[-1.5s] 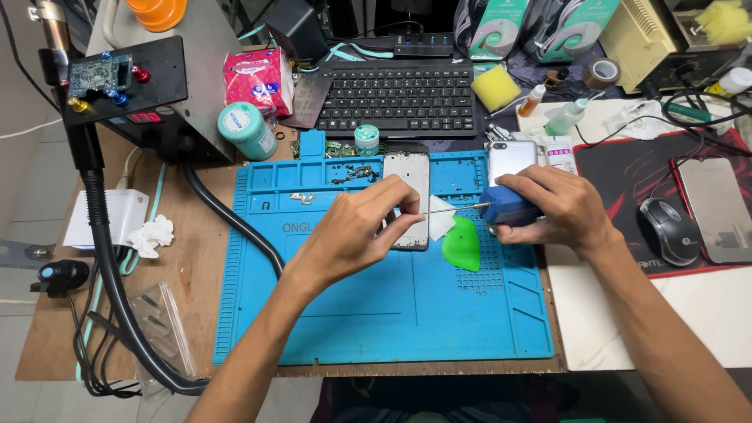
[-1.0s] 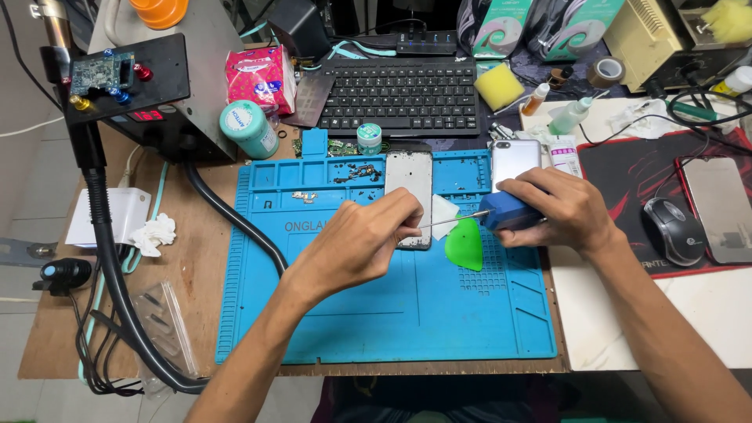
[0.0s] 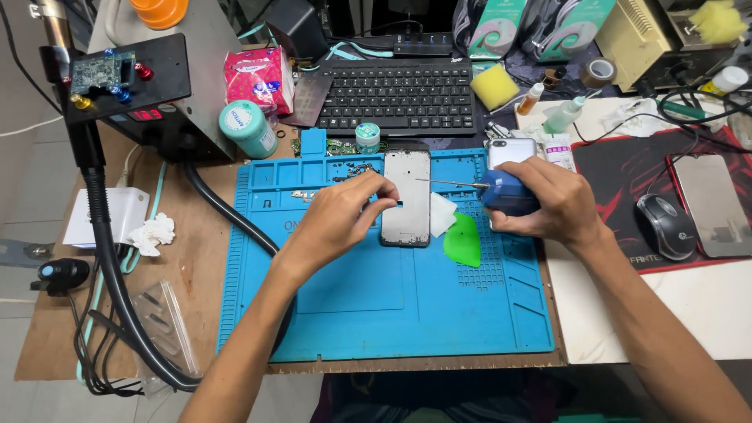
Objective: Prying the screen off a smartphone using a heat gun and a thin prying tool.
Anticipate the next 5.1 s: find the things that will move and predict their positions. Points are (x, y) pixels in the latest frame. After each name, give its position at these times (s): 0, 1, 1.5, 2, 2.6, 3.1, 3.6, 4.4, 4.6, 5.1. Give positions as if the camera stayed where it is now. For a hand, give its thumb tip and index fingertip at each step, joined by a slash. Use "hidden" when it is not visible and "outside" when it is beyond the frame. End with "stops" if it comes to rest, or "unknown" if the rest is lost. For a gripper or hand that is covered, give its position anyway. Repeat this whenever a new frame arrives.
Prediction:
blue electric glue remover tool: (505, 192) (491, 192) (472, 228) (467, 232) stops
gray smartphone frame with black rim: (407, 199) (407, 199) (407, 199) (407, 199) (407, 199) (407, 199) (407, 199) (407, 199) (405, 193) (447, 122)
black heat gun with hose: (80, 121) (80, 121) (80, 121) (80, 121) (80, 121) (57, 125) (79, 132) (258, 120) (255, 128) (235, 112)
left hand: (390, 200)/(392, 202) (357, 173)/(359, 179) (327, 165)/(356, 163) (260, 150)/(271, 133) (45, 180)/(109, 166) (43, 164)/(75, 140) outside/(35, 175) (200, 141)/(208, 106) (209, 141)/(207, 98) (143, 114)/(194, 82)
right hand: (487, 208)/(500, 171) (476, 200)/(484, 158) (443, 199)/(476, 183) (447, 192)/(419, 173) (307, 245)/(285, 238) (329, 270)/(317, 263) (455, 162)/(446, 158) (401, 190)/(404, 141) (399, 191)/(400, 137) (491, 154)/(484, 108)

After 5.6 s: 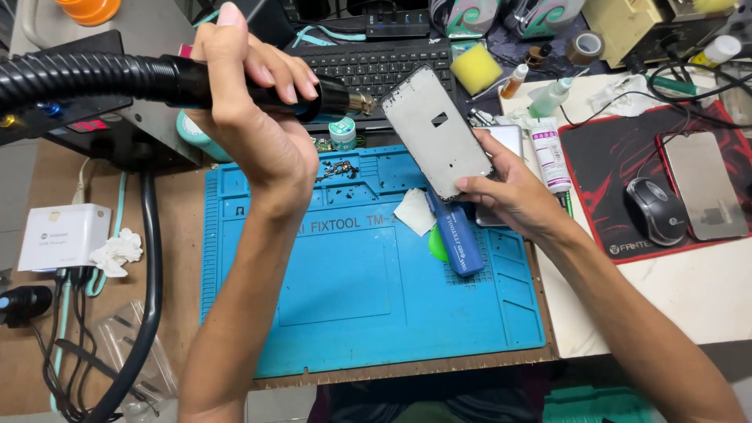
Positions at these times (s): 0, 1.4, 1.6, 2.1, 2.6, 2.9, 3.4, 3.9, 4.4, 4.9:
gray smartphone frame with black rim: (437, 133) (429, 188) (428, 188) (434, 173) (441, 158) stops
black heat gun with hose: (259, 89) (196, 82) (205, 86) (195, 83) (207, 88) (234, 98) (256, 106) (282, 107) (271, 105) (282, 128)
left hand: (233, 19)/(256, 87) (99, 35)/(144, 80) (120, 29)/(156, 79) (110, 56)/(143, 75) (121, 49)/(156, 80) (181, 38)/(199, 96) (237, 40)/(253, 104) (290, 44)/(292, 110) (265, 38)/(271, 106) (267, 75)/(288, 132)
right hand: (458, 182)/(455, 132) (468, 193)/(458, 179) (468, 187)/(460, 172) (478, 167)/(456, 158) (477, 170)/(462, 140) (475, 181)/(466, 148) (469, 182)/(462, 148) (469, 182)/(471, 148) (473, 175)/(469, 146) (470, 167)/(467, 148)

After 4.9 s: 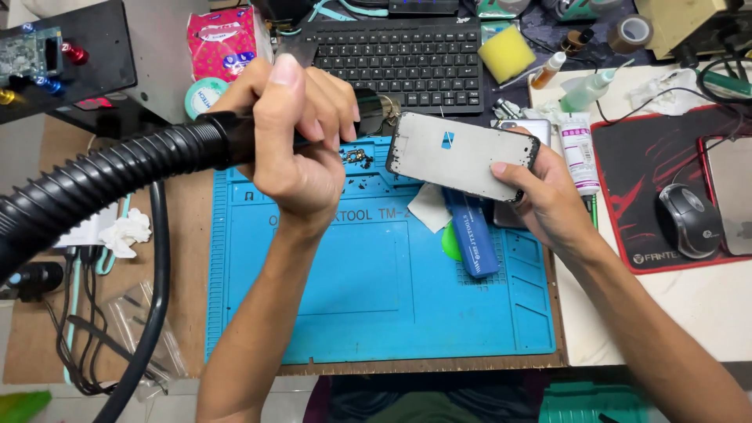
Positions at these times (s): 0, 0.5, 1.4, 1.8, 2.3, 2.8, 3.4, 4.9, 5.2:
black heat gun with hose: (300, 127) (304, 112) (283, 137) (306, 159) (320, 163) (314, 172) (310, 180) (307, 191) (305, 187)
left hand: (286, 70)/(306, 132) (315, 56)/(310, 124) (241, 88)/(266, 144) (270, 117)/(296, 168) (294, 120)/(318, 168) (281, 134)/(308, 178) (279, 144)/(305, 188) (277, 159)/(301, 204) (277, 152)/(299, 195)

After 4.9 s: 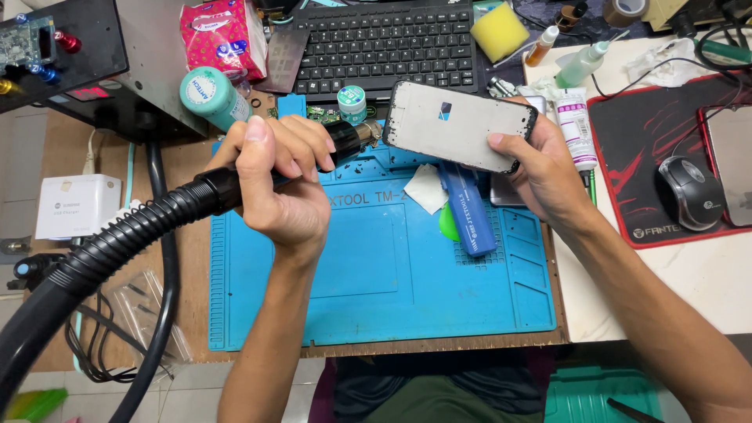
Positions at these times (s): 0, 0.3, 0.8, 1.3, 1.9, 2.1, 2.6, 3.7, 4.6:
gray smartphone frame with black rim: (459, 127) (455, 132) (451, 140) (447, 142) (429, 151) stops
black heat gun with hose: (294, 161) (290, 157) (289, 150) (285, 154) (265, 183) (267, 189) (267, 194) (272, 187) (270, 177)
left hand: (261, 129)/(288, 175) (260, 120)/(286, 165) (261, 115)/(286, 160) (255, 118)/(280, 165) (233, 153)/(259, 195) (233, 160)/(263, 202) (237, 169)/(264, 210) (243, 160)/(272, 202) (240, 146)/(270, 191)
right hand: (491, 135)/(487, 104) (488, 140)/(483, 114) (484, 144)/(477, 118) (479, 146)/(473, 121) (461, 162)/(456, 132) (462, 161)/(453, 131) (464, 158)/(454, 133) stops

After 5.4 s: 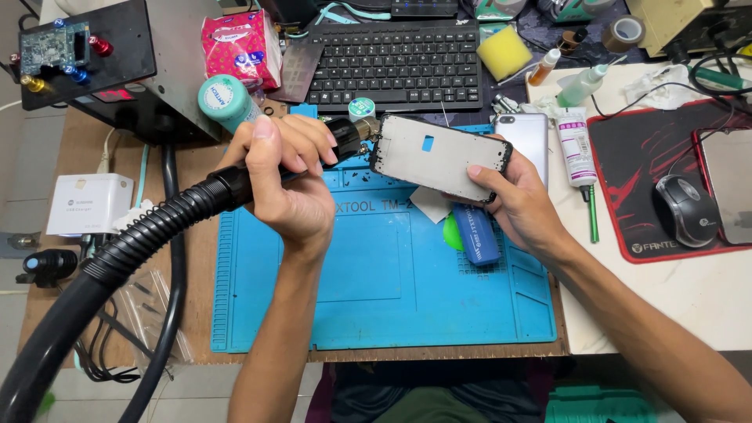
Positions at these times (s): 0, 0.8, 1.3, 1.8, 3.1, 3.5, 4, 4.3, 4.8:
black heat gun with hose: (294, 160) (299, 155) (297, 165) (292, 176) (291, 211) (290, 208) (291, 197) (292, 189) (294, 177)
left hand: (268, 127)/(293, 171) (275, 118)/(300, 164) (270, 131)/(295, 176) (268, 145)/(292, 190) (268, 185)/(289, 231) (268, 181)/(289, 229) (273, 165)/(295, 214) (272, 155)/(295, 205) (273, 142)/(297, 192)

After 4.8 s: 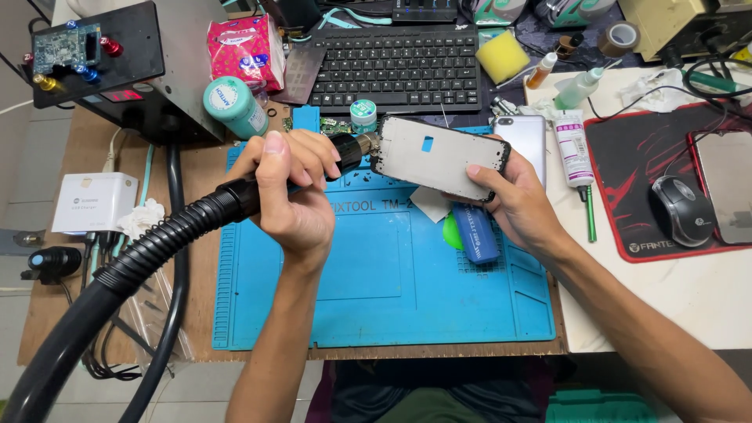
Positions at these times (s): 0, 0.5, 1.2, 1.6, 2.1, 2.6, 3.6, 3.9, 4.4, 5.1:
black heat gun with hose: (298, 173) (301, 165) (306, 159) (304, 159) (302, 171) (301, 182) (299, 186) (299, 181) (301, 176) (302, 169)
left hand: (278, 138)/(301, 188) (279, 126)/(303, 180) (287, 120)/(312, 173) (283, 121)/(308, 174) (282, 134)/(306, 187) (281, 143)/(304, 197) (284, 146)/(304, 202) (282, 143)/(303, 197) (284, 137)/(305, 191) (283, 129)/(306, 183)

